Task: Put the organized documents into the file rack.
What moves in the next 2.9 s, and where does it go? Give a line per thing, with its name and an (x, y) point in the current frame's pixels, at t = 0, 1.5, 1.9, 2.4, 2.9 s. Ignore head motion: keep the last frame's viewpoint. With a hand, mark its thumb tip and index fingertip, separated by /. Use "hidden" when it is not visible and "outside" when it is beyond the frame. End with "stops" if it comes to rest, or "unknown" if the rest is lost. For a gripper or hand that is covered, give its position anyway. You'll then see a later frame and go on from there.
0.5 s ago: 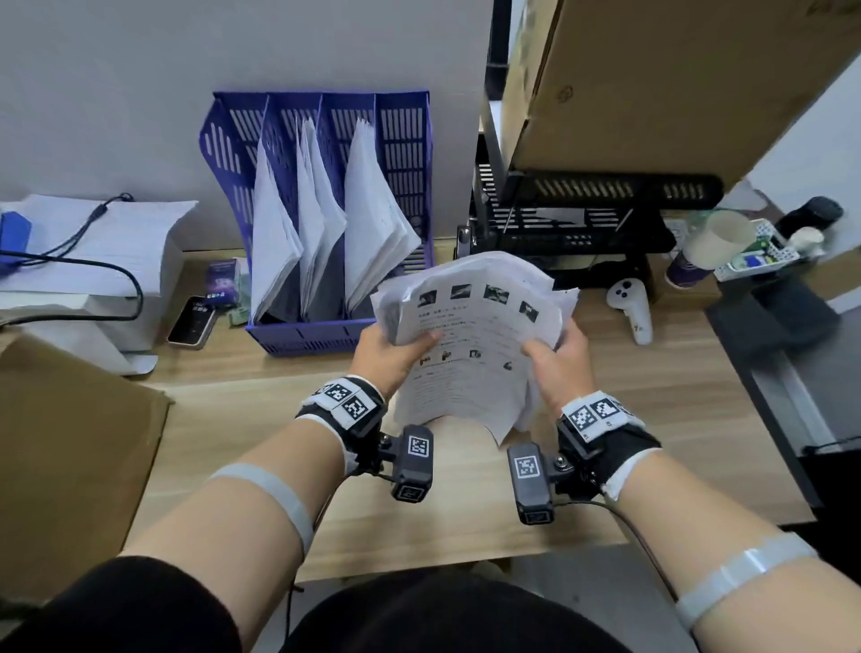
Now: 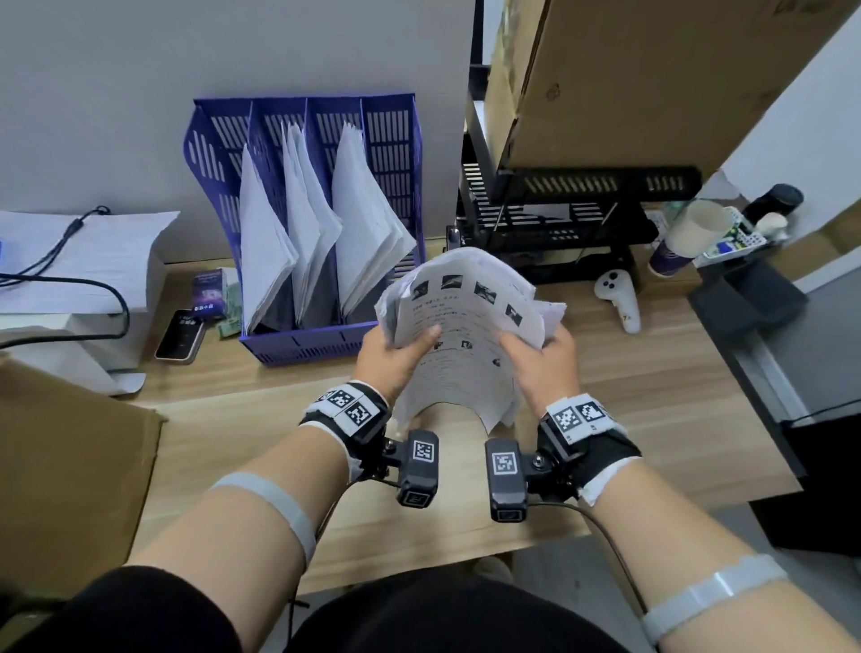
stack of printed documents: (464, 333) (437, 231) (409, 181) (396, 165) (392, 199)
bundle of white papers: (366, 226) (344, 213) (331, 184) (341, 189) (343, 190)
left hand: (443, 326)/(430, 319) (388, 318)/(381, 265) (365, 290)/(339, 238) (385, 286)/(356, 239) (372, 287)/(357, 250)
right hand: (505, 337)/(506, 322) (476, 254)/(462, 226) (447, 194)/(440, 157) (422, 202)/(413, 152) (411, 240)/(410, 248)

